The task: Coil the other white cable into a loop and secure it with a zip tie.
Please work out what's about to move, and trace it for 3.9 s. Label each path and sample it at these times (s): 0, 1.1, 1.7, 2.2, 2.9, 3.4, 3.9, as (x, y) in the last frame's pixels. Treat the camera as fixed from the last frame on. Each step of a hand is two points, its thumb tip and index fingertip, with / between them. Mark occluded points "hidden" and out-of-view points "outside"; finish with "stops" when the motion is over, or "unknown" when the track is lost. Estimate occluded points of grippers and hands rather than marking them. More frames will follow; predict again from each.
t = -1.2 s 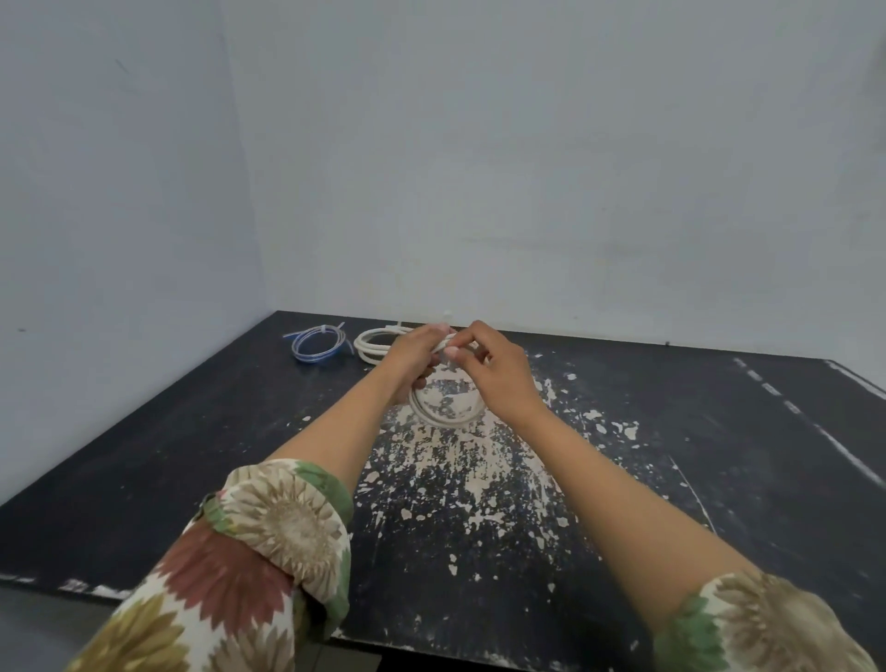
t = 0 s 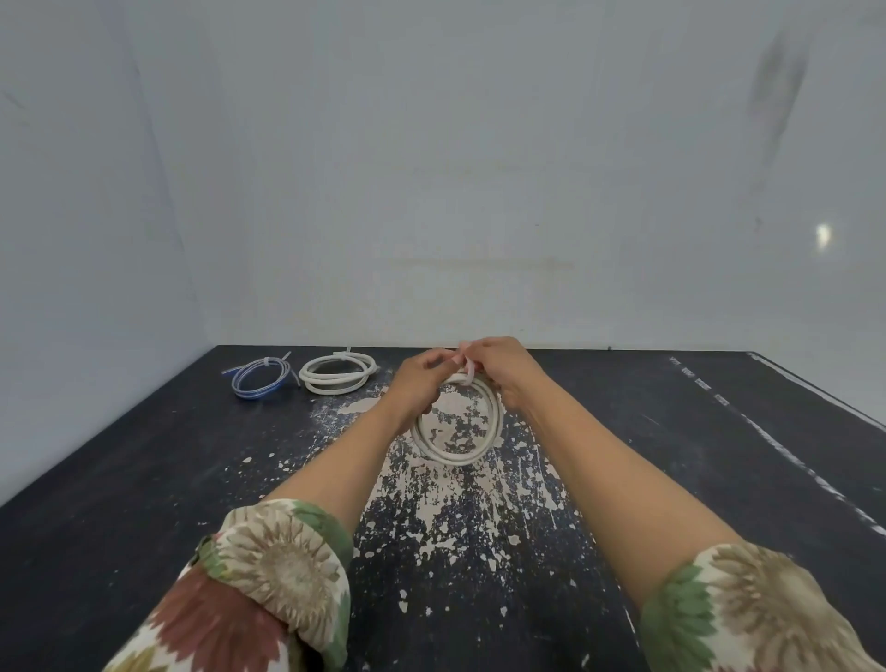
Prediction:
coiled white cable: (455, 420) (481, 399) (493, 401) (490, 404) (486, 361) (462, 369) (431, 369)
white zip tie: (468, 367) (490, 344) (500, 347) (502, 346) (478, 318) (458, 336) (429, 343)
left hand: (462, 354)/(468, 361) (477, 336)/(491, 368) (486, 337)/(484, 376) (488, 336)/(482, 382) (453, 336)/(468, 356) (424, 359)/(432, 364) (399, 363)/(403, 363)
right hand: (465, 354)/(457, 363) (493, 319)/(495, 323) (489, 324)/(490, 331) (498, 329)/(496, 337) (508, 337)/(502, 354) (501, 355)/(485, 362) (462, 360)/(456, 368)

